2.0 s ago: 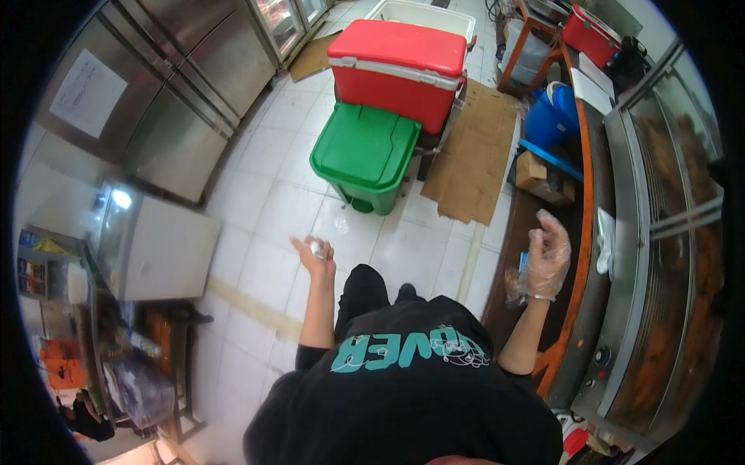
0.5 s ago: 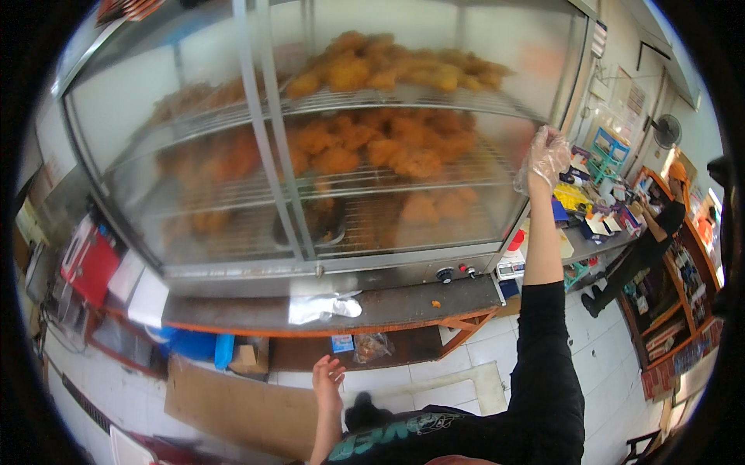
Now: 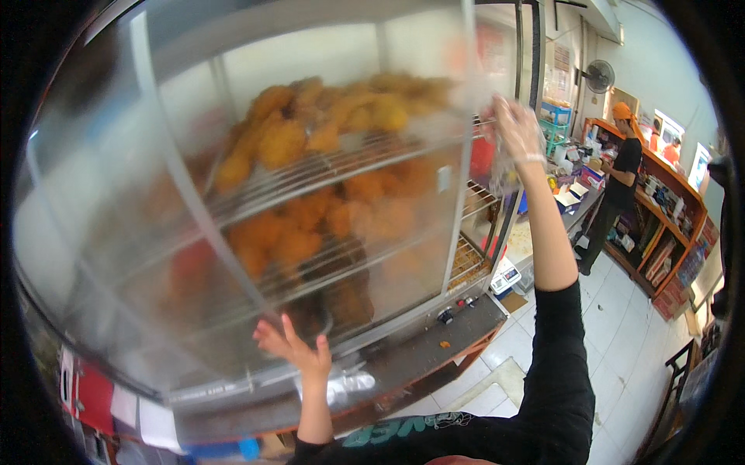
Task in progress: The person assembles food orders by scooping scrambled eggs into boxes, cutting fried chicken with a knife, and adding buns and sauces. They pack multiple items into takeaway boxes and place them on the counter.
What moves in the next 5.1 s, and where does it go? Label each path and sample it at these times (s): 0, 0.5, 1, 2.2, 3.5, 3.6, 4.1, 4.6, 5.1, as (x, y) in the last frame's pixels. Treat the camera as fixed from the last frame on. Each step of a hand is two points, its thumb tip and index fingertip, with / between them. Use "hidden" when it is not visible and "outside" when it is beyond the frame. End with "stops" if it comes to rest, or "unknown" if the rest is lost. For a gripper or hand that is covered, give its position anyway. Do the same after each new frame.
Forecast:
sliding glass cabinet door: (326, 174) (264, 164) (264, 164) (391, 200) (399, 202) stops
fried chicken fillet: hidden hidden (457, 74) (513, 237) (524, 235) stops
fried chicken fillet: hidden hidden (443, 65) (508, 224) (515, 227) stops
black-handled kitchen knife: hidden hidden hidden (537, 200) (525, 217) (526, 216) (533, 230) (530, 222) (534, 217)
left hand: (320, 337)/(278, 322) (263, 351)/(217, 347) (298, 332)/(244, 336) (408, 297)/(370, 300) (510, 240)/(504, 239) (509, 238)/(503, 236) (514, 219)/(509, 209) (513, 216)/(512, 204) (513, 213)/(510, 198)
right hand: (487, 100)/(484, 113) (423, 91)/(430, 78) (446, 58)/(446, 55) (517, 237)/(510, 227) (544, 217)/(537, 212) (545, 218)/(538, 214) (544, 242)/(541, 239) (545, 243)/(541, 241) (544, 235)/(543, 234)

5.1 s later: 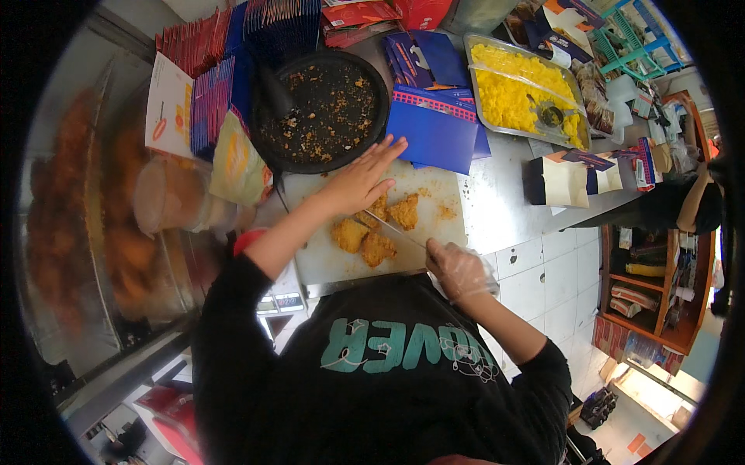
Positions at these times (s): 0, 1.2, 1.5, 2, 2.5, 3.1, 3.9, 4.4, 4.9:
fried chicken fillet: (385, 238) (385, 238) (385, 238) (385, 238) (385, 238) (385, 238) (385, 238) (382, 232) (412, 225)
black-handled kitchen knife: (405, 236) (418, 206) (412, 222) (384, 241) (385, 253) (383, 259) (365, 136) (314, 102) (314, 102)
left hand: (389, 180)/(403, 142) (381, 170)/(388, 137) (379, 170)/(394, 133) (362, 193)/(373, 163) (362, 200)/(368, 170) (348, 215)/(341, 180) (309, 251)/(287, 229) (301, 282)/(280, 266) (306, 274)/(289, 256)
right hand: (431, 256)/(433, 251) (440, 218)/(443, 212) (431, 236)/(440, 230) (405, 253)/(410, 245) (403, 266)/(412, 259) (410, 272)/(414, 265) (356, 165)/(369, 133) (377, 249)/(392, 184) (399, 225)/(412, 205)

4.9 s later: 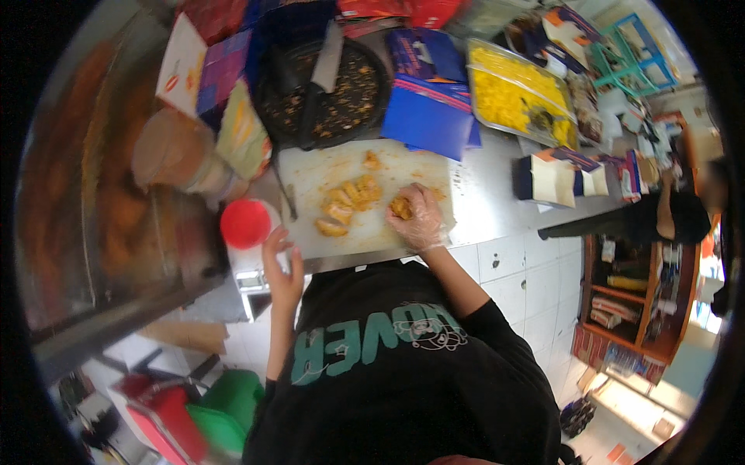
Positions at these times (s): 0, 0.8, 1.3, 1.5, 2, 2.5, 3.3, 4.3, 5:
fried chicken fillet: (403, 208) (546, 179) stops
fried chicken fillet: (347, 203) (347, 203) (335, 204) (333, 214) (438, 164) (591, 176) hidden hidden hidden
left hand: (294, 250)/(279, 229) (295, 253)/(284, 235) (297, 259)/(286, 243) (294, 262)/(284, 246) (308, 243)/(307, 229) (313, 267)/(307, 253) (228, 399)/(206, 413) (118, 404)/(115, 408) (148, 399)/(145, 398)
right hand: (390, 209)/(404, 189) (573, 173)/(577, 176) (325, 225)/(334, 173) (326, 241)/(325, 210) (435, 156)/(430, 151) (607, 175)/(612, 187) (168, 388)/(162, 376) (98, 332)/(99, 327) (108, 336)/(107, 331)

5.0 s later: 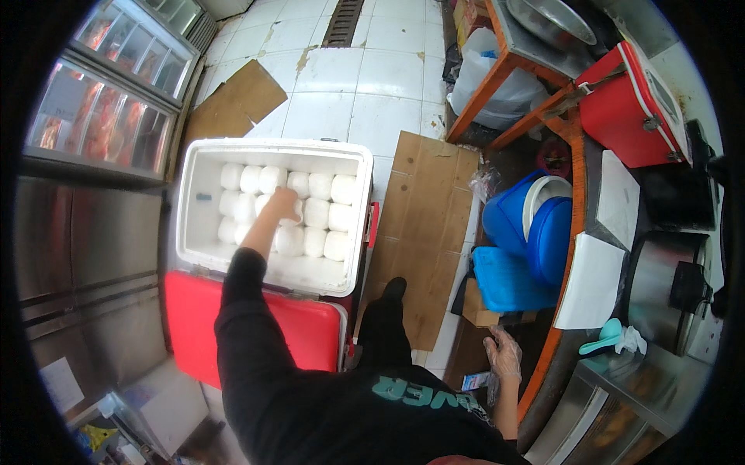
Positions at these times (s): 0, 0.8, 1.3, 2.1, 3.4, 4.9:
white wrapped rice ball: hidden hidden (305, 227) outside hidden outside
white wrapped rice ball: hidden hidden (332, 216) outside outside outside
left hand: (294, 220)/(294, 196) (299, 254)/(295, 225) (298, 211)/(314, 188) outside outside outside
right hand: (489, 341)/(494, 331) (486, 369)/(494, 358) (466, 445)/(472, 440) outside outside outside

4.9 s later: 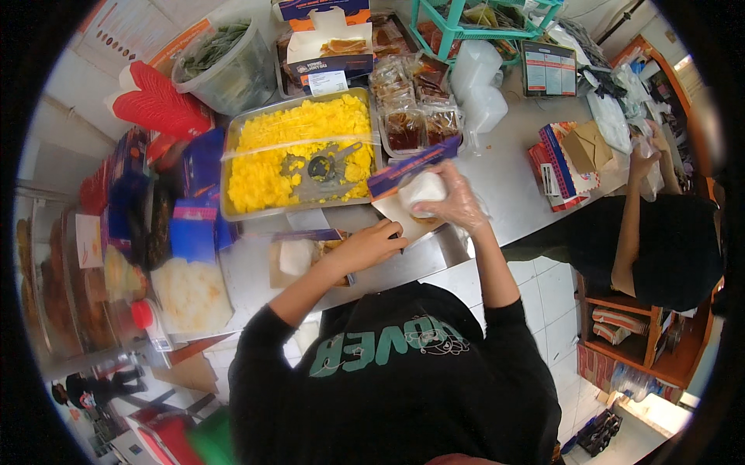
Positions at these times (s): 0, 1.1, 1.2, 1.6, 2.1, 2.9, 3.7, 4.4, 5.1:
white wrapped rice ball: (421, 193) (406, 225) stops
blue cardboard takeaway box: (417, 203) (413, 223) stops
small measuring scoop: (322, 169) (328, 168) (326, 173) (359, 179) (353, 183) (366, 150) (404, 232) (366, 159) (376, 176)
left hand: (396, 255)/(401, 247) (260, 277)/(242, 272) (262, 283)/(244, 278) (258, 284)/(243, 276) (261, 288)/(246, 280) (378, 295)/(378, 274) (380, 275)/(378, 240) (344, 292)/(337, 268) (264, 278)/(252, 267)
right hand: (415, 206)/(432, 175) (349, 167)/(350, 155) (341, 163)/(344, 156) (382, 177)/(385, 177) (378, 175)/(356, 169) (361, 164)/(369, 137) (406, 261)/(410, 217) (381, 168)/(377, 155) (378, 199)/(381, 168)

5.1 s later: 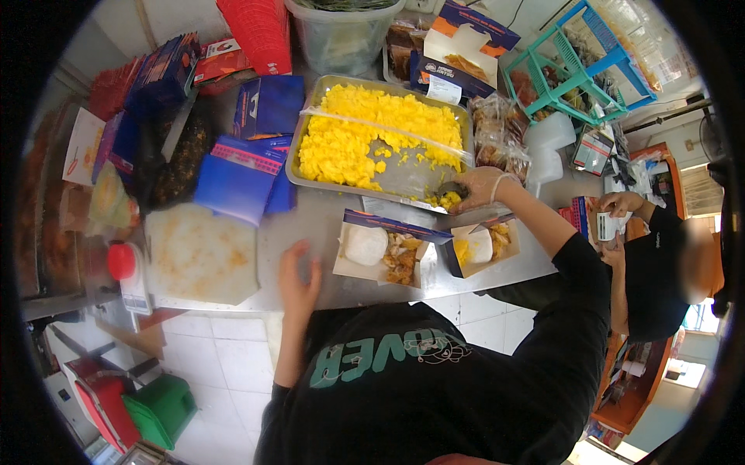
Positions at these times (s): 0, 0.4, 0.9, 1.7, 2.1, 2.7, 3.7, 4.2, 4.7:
small measuring scoop: (452, 192) (433, 193) (459, 169) (436, 185) (454, 178) (384, 241) (424, 162) (424, 162) hidden
left hand: (314, 261)/(304, 245) (333, 255)/(329, 240) (328, 257)/(324, 243) (323, 261)/(319, 248) (340, 257)/(335, 246) (339, 259)/(341, 245) (336, 36)/(332, 27) outside (408, 69)/(409, 67)
right hand: (455, 215)/(456, 186) (444, 214)/(441, 177) (455, 181)/(463, 159) (451, 197)/(453, 176) (455, 183)/(458, 167) (385, 263)/(392, 232) (482, 174)/(480, 160) (525, 248)/(525, 241) (435, 168)/(438, 160)

